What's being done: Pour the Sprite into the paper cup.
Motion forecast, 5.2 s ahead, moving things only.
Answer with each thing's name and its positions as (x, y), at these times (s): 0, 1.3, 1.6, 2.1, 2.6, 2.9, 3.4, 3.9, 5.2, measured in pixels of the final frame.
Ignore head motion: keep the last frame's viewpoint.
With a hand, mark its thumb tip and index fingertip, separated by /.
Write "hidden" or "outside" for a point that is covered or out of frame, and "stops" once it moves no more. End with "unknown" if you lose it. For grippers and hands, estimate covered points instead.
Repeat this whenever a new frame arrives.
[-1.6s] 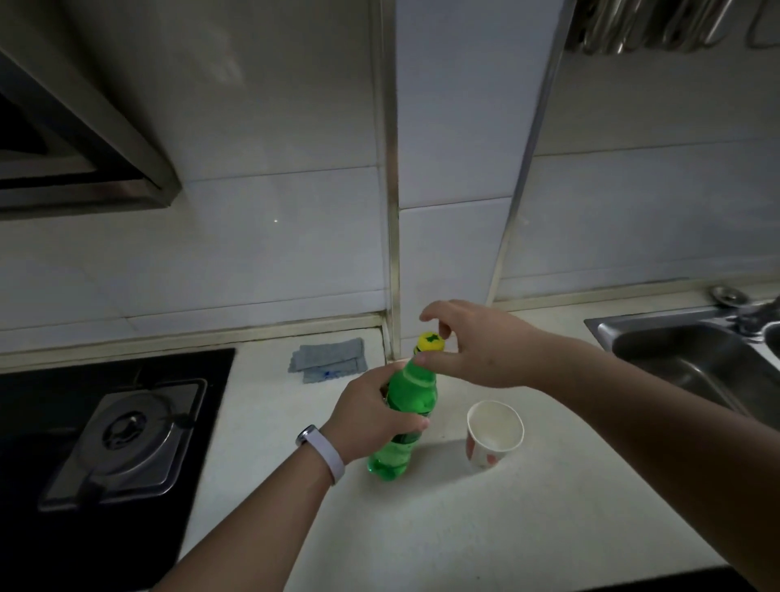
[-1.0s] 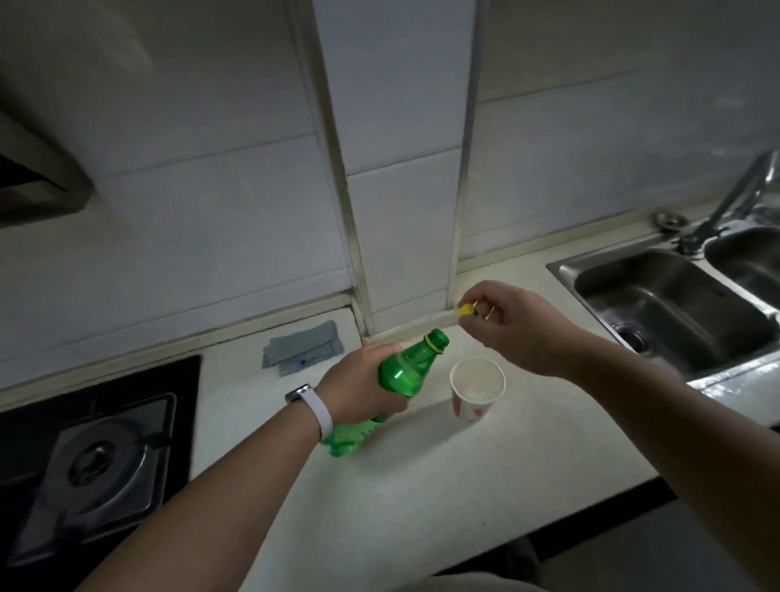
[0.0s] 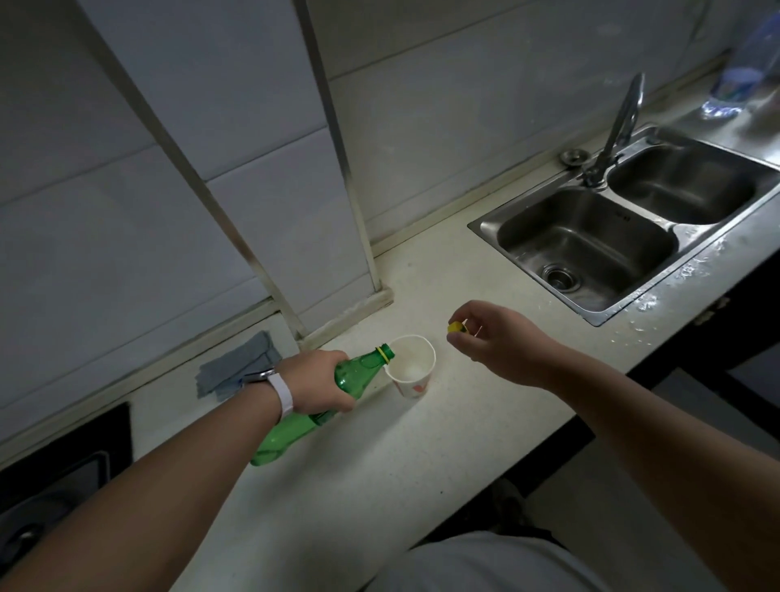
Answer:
green Sprite bottle: (323, 402) (312, 405) (306, 402) (309, 403) (318, 391) (325, 380) (333, 423) (319, 453) (417, 370)
yellow bottle cap: (456, 327) (455, 337) (454, 337) (454, 345) (457, 347) (437, 343) (335, 345) (326, 389) (422, 290)
left hand: (351, 405)/(350, 379) (342, 406)/(341, 377) (336, 403)/(337, 367) (341, 405)/(340, 372) (351, 388)/(351, 353) (355, 381)/(343, 331) (358, 432)/(337, 375) (353, 460)/(326, 399) (450, 357)/(409, 320)
right hand: (448, 333)/(448, 326) (448, 342)/(448, 337) (448, 343)/(446, 338) (449, 350)/(448, 346) (450, 351)/(450, 345) (433, 351)/(434, 342) (337, 353)/(313, 331) (301, 406)/(342, 383) (424, 303)/(408, 295)

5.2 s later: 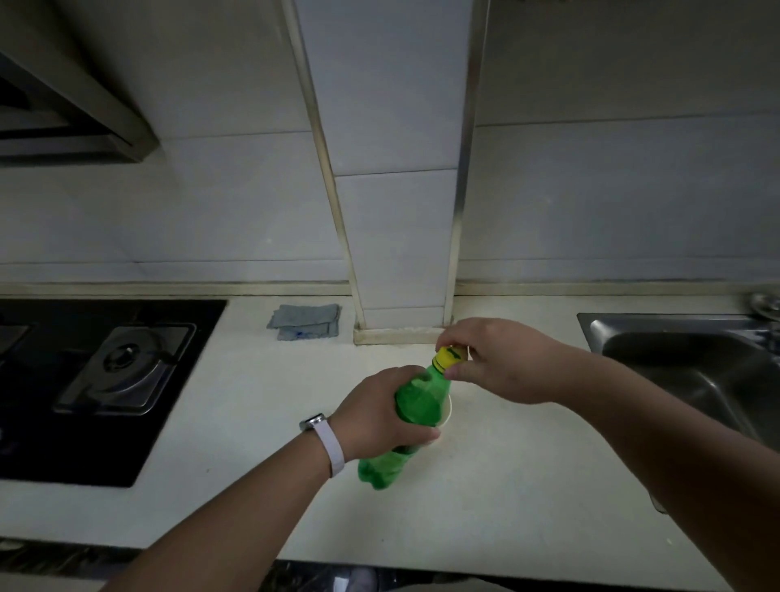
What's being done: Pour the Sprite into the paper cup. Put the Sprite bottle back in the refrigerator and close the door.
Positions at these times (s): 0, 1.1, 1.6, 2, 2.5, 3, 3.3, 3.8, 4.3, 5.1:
green Sprite bottle: (408, 421) (422, 433) (424, 423) (415, 424) (291, 407) outside outside outside outside outside
yellow bottle cap: (447, 356) (466, 368) (468, 366) (445, 363) (242, 318) outside outside hidden hidden hidden
left hand: (443, 431)/(431, 373) (460, 438)/(440, 375) (452, 423)/(434, 367) (446, 428)/(417, 367) (314, 398)/(284, 364) outside outside outside outside unknown
right hand: (439, 369)/(435, 352) (456, 375)/(457, 368) (463, 376)/(454, 360) (444, 374)/(432, 346) (353, 410)/(341, 426) (77, 485)/(63, 503) outside outside outside outside

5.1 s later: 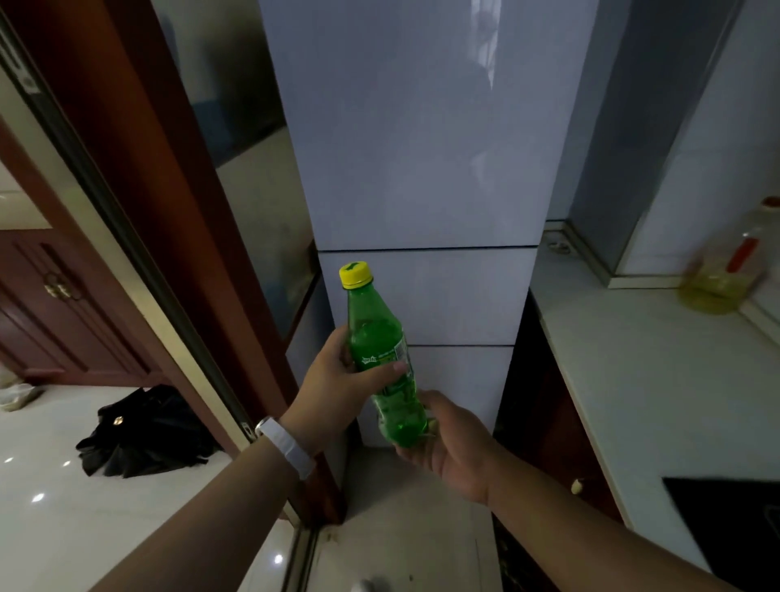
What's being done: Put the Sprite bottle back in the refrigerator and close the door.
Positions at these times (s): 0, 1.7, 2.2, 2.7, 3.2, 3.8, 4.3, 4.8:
green Sprite bottle: (384, 360) (273, 157) (246, 155) (204, 203) (239, 232) (394, 274) (419, 216) (420, 186)
yellow bottle cap: (355, 273) (246, 84) (211, 74) (165, 119) (198, 138) (379, 168) (419, 124) (430, 113)
upper refrigerator door: (427, 110) (427, 110) (366, 31) (392, 67) (439, 64) (626, 98) (696, 110) outside
left hand: (399, 369)/(382, 331) (299, 181)/(284, 157) (283, 185)/(267, 161) (252, 230)/(240, 202) (288, 255)/(283, 226) (424, 296)/(426, 263) (446, 239)/(450, 213) (448, 208)/(457, 185)
right hand: (409, 395)/(394, 404) (308, 208)/(314, 191) (291, 191)/(289, 181) (297, 240)/(302, 229) (343, 289)/(349, 281) (543, 339)/(562, 284) (659, 284)/(759, 245) (753, 285)/outside

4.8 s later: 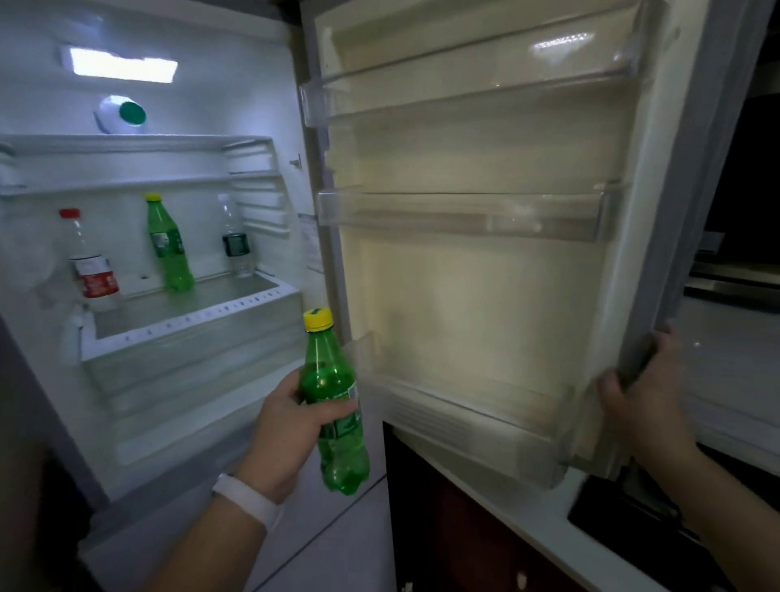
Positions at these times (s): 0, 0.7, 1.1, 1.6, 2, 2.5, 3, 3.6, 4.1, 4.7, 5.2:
green Sprite bottle: (334, 406) (282, 335) (240, 282) (215, 259) (218, 247) (204, 245) stops
yellow bottle cap: (318, 319) (263, 251) (220, 205) (198, 194) (209, 196) (191, 197) stops
upper refrigerator door: (494, 244) (408, 226) stops
left hand: (359, 409)/(343, 373) (303, 333)/(292, 311) (259, 276)/(245, 257) (233, 251)/(216, 236) (232, 247)/(219, 227) (216, 240)/(203, 229) (218, 258)/(206, 249) (206, 315)/(186, 302) (228, 377)/(210, 374) (273, 472)/(260, 456) (447, 499)/(442, 458)
right hand: (605, 372)/(646, 334) (290, 395)/(302, 357) (248, 331)/(247, 315) (227, 297)/(224, 293) (223, 283)/(218, 278) (213, 275)/(210, 271) (213, 277)/(212, 278) (245, 310)/(249, 307) (283, 355)/(284, 346) (338, 459)/(344, 445) (567, 494)/(566, 475)

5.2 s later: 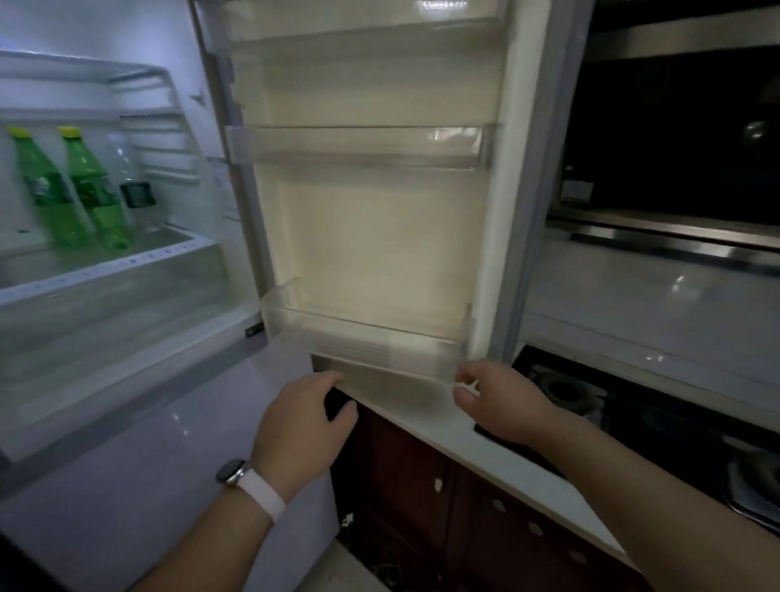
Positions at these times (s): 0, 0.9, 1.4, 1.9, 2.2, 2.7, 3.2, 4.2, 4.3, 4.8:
upper refrigerator door: (378, 171) (426, 142) (436, 175) (339, 220) (280, 226) (129, 189) (77, 188) (80, 198) (82, 198) (76, 187)
left hand: (354, 398)/(351, 368) (533, 260)/(498, 213) (526, 275)/(484, 237) (457, 321)/(386, 294) (362, 370)/(250, 353) (104, 414)/outside (53, 381)/outside outside outside (34, 391)/outside
right hand: (453, 385)/(455, 375) (530, 269)/(520, 250) (536, 304)/(513, 277) (463, 328)/(441, 304) (359, 366)/(340, 306) (189, 393)/(177, 315) (163, 370)/(135, 304) (135, 336)/(98, 303) (136, 336)/(98, 302) (180, 354)/(162, 334)

